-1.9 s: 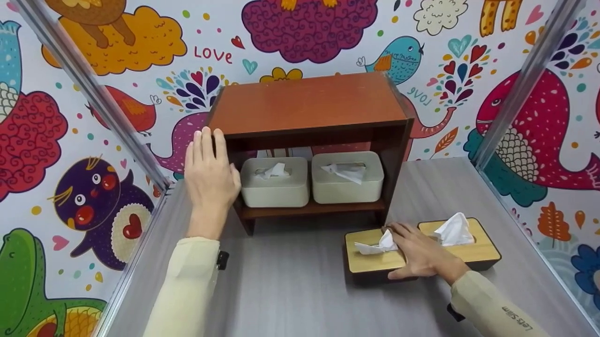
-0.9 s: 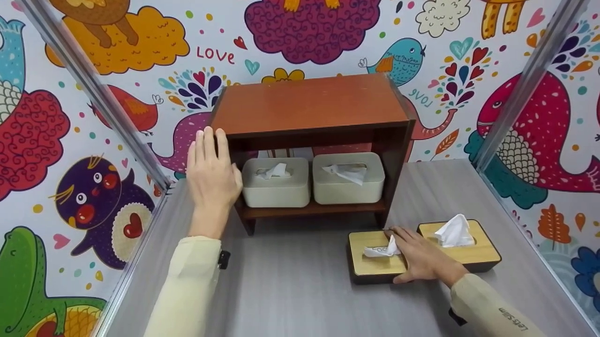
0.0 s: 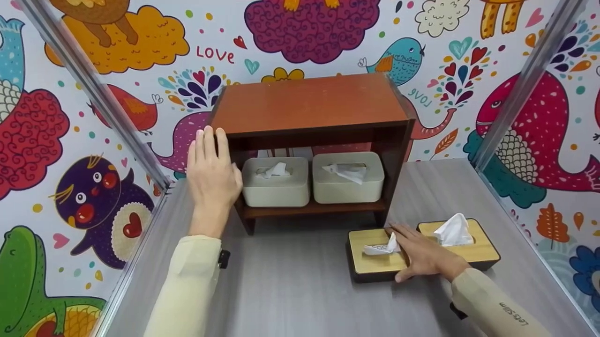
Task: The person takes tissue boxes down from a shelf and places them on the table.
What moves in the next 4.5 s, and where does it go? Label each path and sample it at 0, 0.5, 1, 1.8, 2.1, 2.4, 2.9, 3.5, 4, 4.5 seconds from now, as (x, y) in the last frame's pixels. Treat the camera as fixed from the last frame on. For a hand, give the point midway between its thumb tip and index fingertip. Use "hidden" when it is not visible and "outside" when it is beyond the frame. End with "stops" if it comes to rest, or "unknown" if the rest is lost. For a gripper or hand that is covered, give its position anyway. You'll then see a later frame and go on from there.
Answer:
right hand: (391, 258) (386, 240) (359, 224) (340, 189) (340, 180) (338, 175) (340, 175) (341, 177) stops

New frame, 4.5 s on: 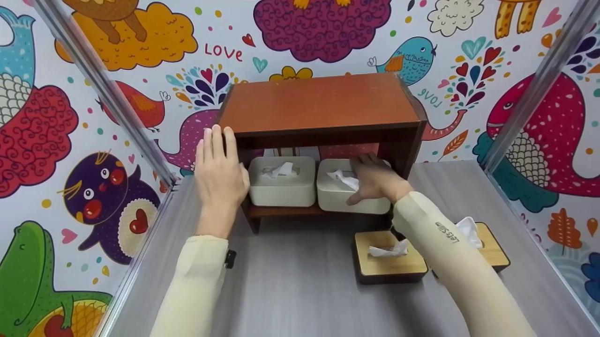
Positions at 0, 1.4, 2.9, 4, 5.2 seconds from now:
cream tissue box: (354, 185) (350, 219) (311, 250) (313, 256) (313, 257)
right hand: (346, 183) (343, 220) (306, 252) (309, 258) (311, 260)

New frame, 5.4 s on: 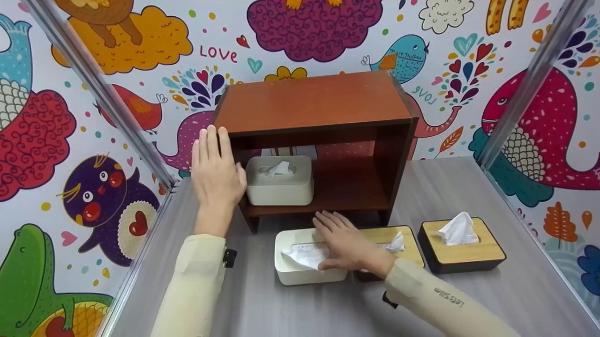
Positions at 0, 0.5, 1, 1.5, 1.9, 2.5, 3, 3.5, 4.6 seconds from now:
left hand: (230, 149) (231, 152) (252, 159) (263, 171) (273, 180) (279, 178) (284, 178) (289, 183) (289, 187)
right hand: (316, 247) (356, 219) (400, 198) (426, 165) (423, 139) (397, 125) stops

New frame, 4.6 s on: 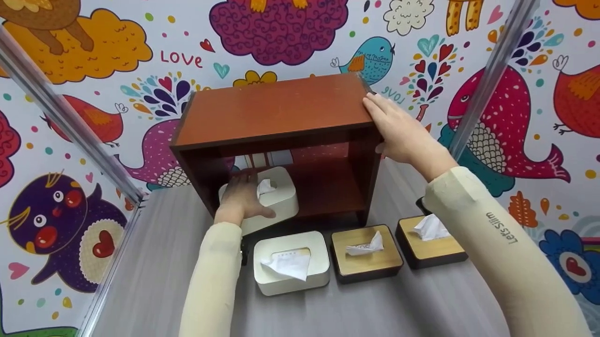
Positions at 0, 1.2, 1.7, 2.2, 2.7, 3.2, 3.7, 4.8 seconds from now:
cream tissue box: (260, 198) (260, 199) (260, 201) (262, 206) (258, 217) (234, 230) (206, 248) (210, 273)
left hand: (265, 195) (266, 196) (266, 198) (269, 205) (266, 217) (242, 230) (213, 248) (215, 273)

